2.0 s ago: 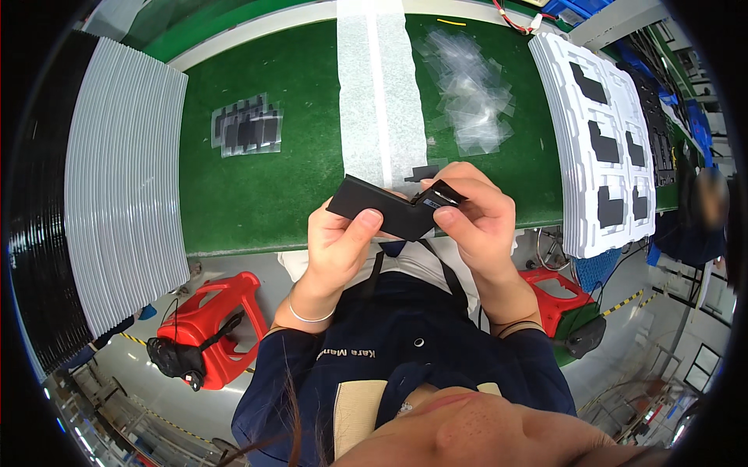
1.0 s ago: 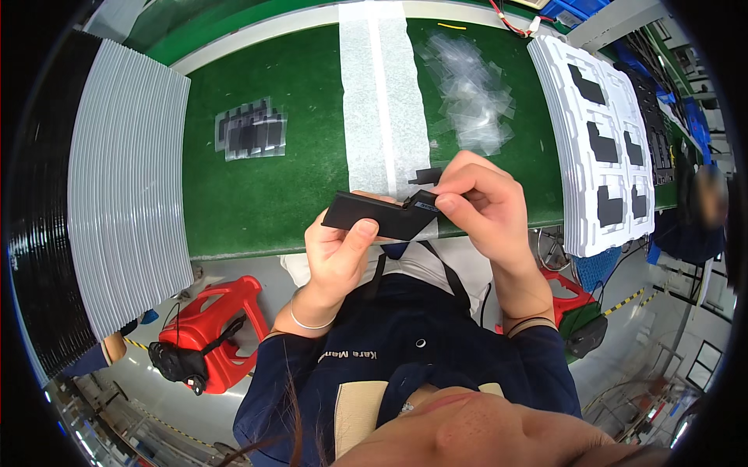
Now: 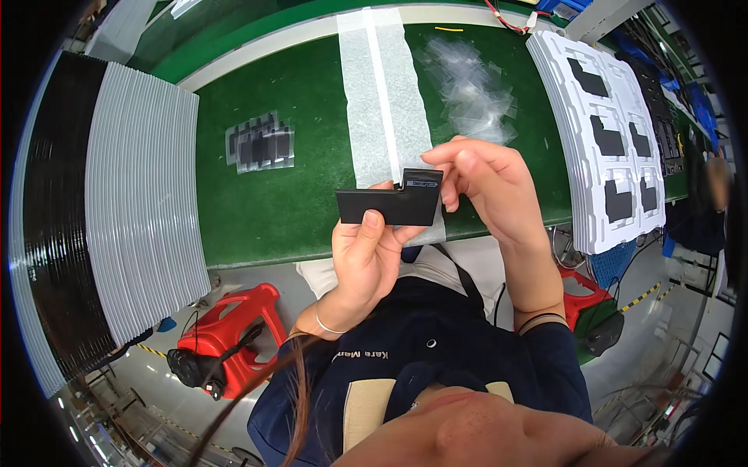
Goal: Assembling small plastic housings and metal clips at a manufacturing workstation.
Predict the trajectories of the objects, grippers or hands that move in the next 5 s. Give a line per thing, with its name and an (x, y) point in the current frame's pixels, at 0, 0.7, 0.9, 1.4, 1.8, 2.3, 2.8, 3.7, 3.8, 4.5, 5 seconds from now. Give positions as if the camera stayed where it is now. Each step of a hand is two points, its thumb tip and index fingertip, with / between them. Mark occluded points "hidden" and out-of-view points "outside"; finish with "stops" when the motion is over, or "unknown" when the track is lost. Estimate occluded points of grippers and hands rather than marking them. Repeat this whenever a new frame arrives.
black L-shaped battery: (395, 205) (427, 211) (642, 135) (631, 92) stops
left hand: (368, 211)/(389, 183) (418, 220)/(416, 170) (410, 224)/(406, 182) (386, 265)/(398, 264) (306, 407)/(324, 417) (273, 442)/(294, 453) (225, 427)/(247, 440) outside outside/(399, 460) (218, 423)/(263, 438) (179, 419)/(216, 436)
right hand: (451, 159)/(428, 164) (416, 262)/(425, 235) (607, 153)/(604, 144) (633, 104)/(638, 99) (611, 101)/(618, 91) (611, 88)/(621, 86) (611, 96)/(618, 88) (630, 48)/(641, 28) (624, 54)/(629, 36) (637, 96)/(633, 90) (622, 101)/(625, 94)

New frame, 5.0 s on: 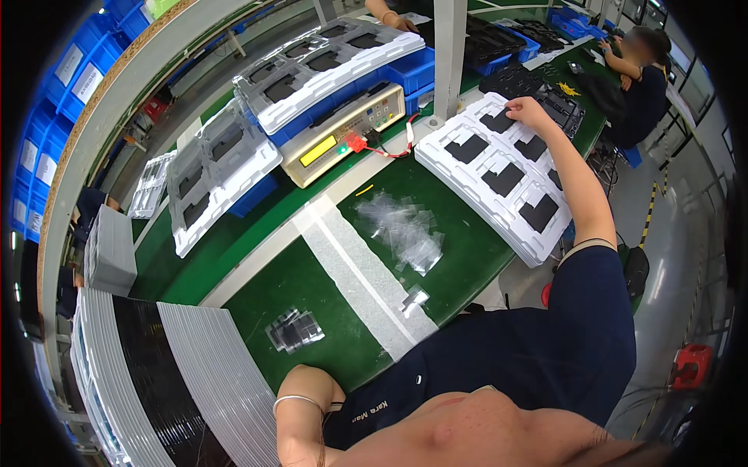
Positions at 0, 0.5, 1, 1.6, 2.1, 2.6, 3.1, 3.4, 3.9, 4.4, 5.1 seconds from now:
white six-slot tray of batteries: (327, 65) (327, 65) (327, 65) (293, 68) (294, 65) (298, 54) (314, 57) (309, 39) (348, 153) (542, 191) (517, 155)
black L-shaped battery: hidden hidden hidden hidden hidden hidden hidden hidden (274, 102) (483, 151) (467, 144)
right hand: (506, 115)/(504, 106) (501, 116)/(504, 110) (498, 115)/(497, 112) (347, 87)/(336, 70) (373, 67)/(356, 55) (361, 44)/(350, 38) (323, 50)/(352, 33) (329, 35)/(354, 13) (456, 86)/(431, 64) (560, 152)/(553, 138) (527, 117)/(536, 110)

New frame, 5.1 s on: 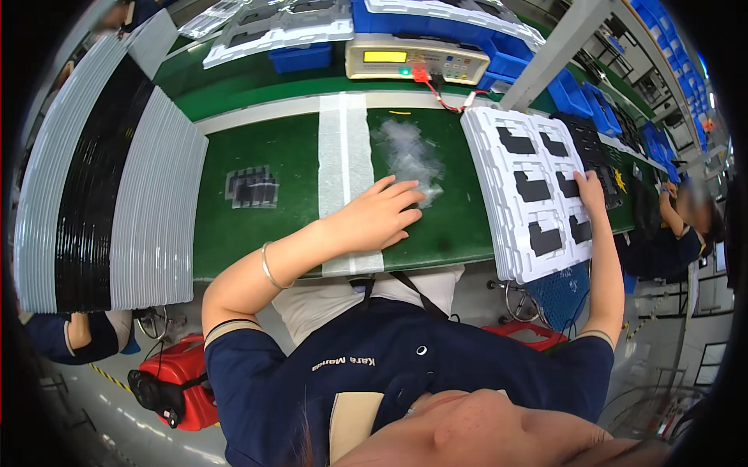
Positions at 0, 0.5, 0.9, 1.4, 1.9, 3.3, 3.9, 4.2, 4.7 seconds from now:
black L-shaped battery: (517, 142) (517, 142) (517, 142) (517, 142) (517, 142) (517, 142) (517, 142) (514, 144) (508, 167)
small black sticker: (376, 224) (376, 224) (376, 224) (364, 224) hidden (350, 239) (348, 219) (352, 218) (346, 216)
left hand: (403, 234)/(415, 216) (257, 206)/(264, 169) (256, 197)/(253, 170) (266, 182)/(264, 159) (372, 278)/(387, 256) (339, 246)/(328, 226) (341, 250)/(342, 219) (346, 259)/(346, 234) (361, 286)/(359, 247)
right hand: (575, 172)/(584, 174) (577, 176)/(585, 173) (574, 163)/(580, 148) (374, 275)/(374, 225) (387, 283)/(383, 275) (396, 216)/(396, 180) (528, 178)/(527, 149) (526, 158)/(517, 131) (512, 180)/(520, 175)

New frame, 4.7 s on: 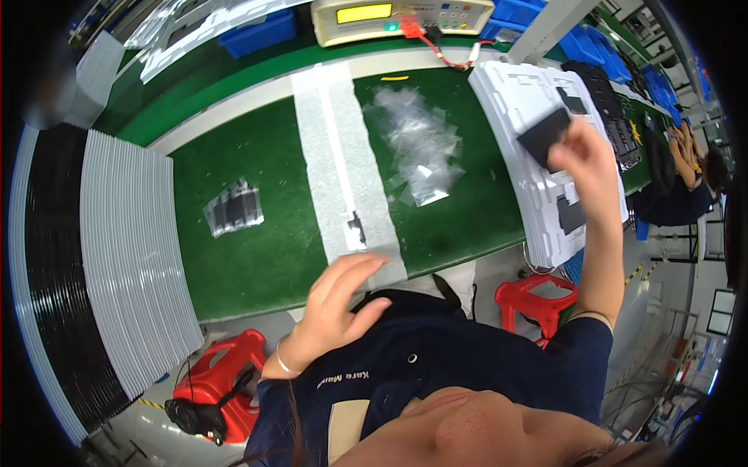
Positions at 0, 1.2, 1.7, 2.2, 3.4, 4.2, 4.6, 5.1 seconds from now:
black L-shaped battery: (545, 139) (420, 286) (390, 251) (399, 263) (419, 234) (407, 242) stops
small black sticker: (358, 226) (358, 226) (358, 226) (353, 225) (366, 230) (373, 233) stops
left hand: (388, 299)/(380, 261) (398, 277)/(423, 296) (373, 257)/(402, 259) (365, 255)/(355, 231) (355, 284)/(359, 248) (356, 291)/(360, 255) stops
right hand: (548, 154)/(556, 147) (423, 259)/(382, 243) (416, 250)/(402, 228) (419, 262)/(414, 247) (432, 274)/(406, 220) (416, 282)/(393, 236) stops

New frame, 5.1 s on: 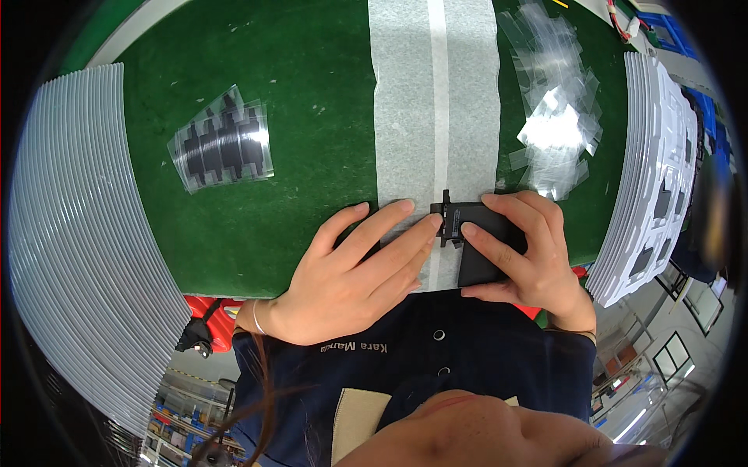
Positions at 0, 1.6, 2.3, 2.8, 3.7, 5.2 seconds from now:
black L-shaped battery: (483, 236) (462, 272) (474, 274) (496, 266) (473, 281) (463, 298)
small black sticker: (446, 218) (508, 260) (519, 288) (519, 284) (519, 278) (527, 301)
left hand: (402, 283)/(420, 241) (451, 275)/(418, 174) (480, 276)/(488, 239) (483, 270)/(484, 284) (456, 283)/(433, 223) (449, 299)/(469, 271)
right hand: (475, 287)/(470, 230) (522, 235)/(534, 230) (483, 272)/(497, 253) (480, 258)/(504, 260) (519, 264)/(543, 247) (507, 288)/(526, 279)

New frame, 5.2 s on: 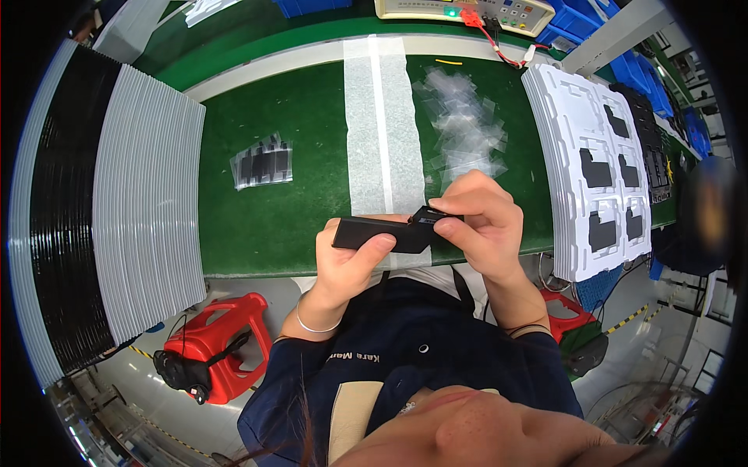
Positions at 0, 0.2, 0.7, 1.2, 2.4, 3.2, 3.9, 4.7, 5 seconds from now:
black L-shaped battery: (397, 233) (396, 234) (395, 232) (391, 228) (578, 218) (586, 111) stops
clear sheet of black stickers: (263, 165) (263, 165) (263, 165) (263, 165) (263, 165) (280, 163) (276, 163) (386, 169) (402, 206)
left hand: (388, 236)/(400, 218) (384, 234)/(398, 218) (382, 235)/(397, 217) (386, 230)/(397, 213) (318, 198)/(323, 156) (271, 181)/(267, 151) (277, 176)/(263, 151) (386, 167)/(392, 143) (417, 214)/(415, 179)
right hand: (431, 227)/(433, 206) (428, 235)/(424, 206) (449, 211)/(443, 201) (432, 208)/(439, 201) (607, 227)/(605, 211) (593, 114)/(601, 104) (594, 117)/(596, 105) (562, 99)/(559, 81) (447, 230)/(431, 223)

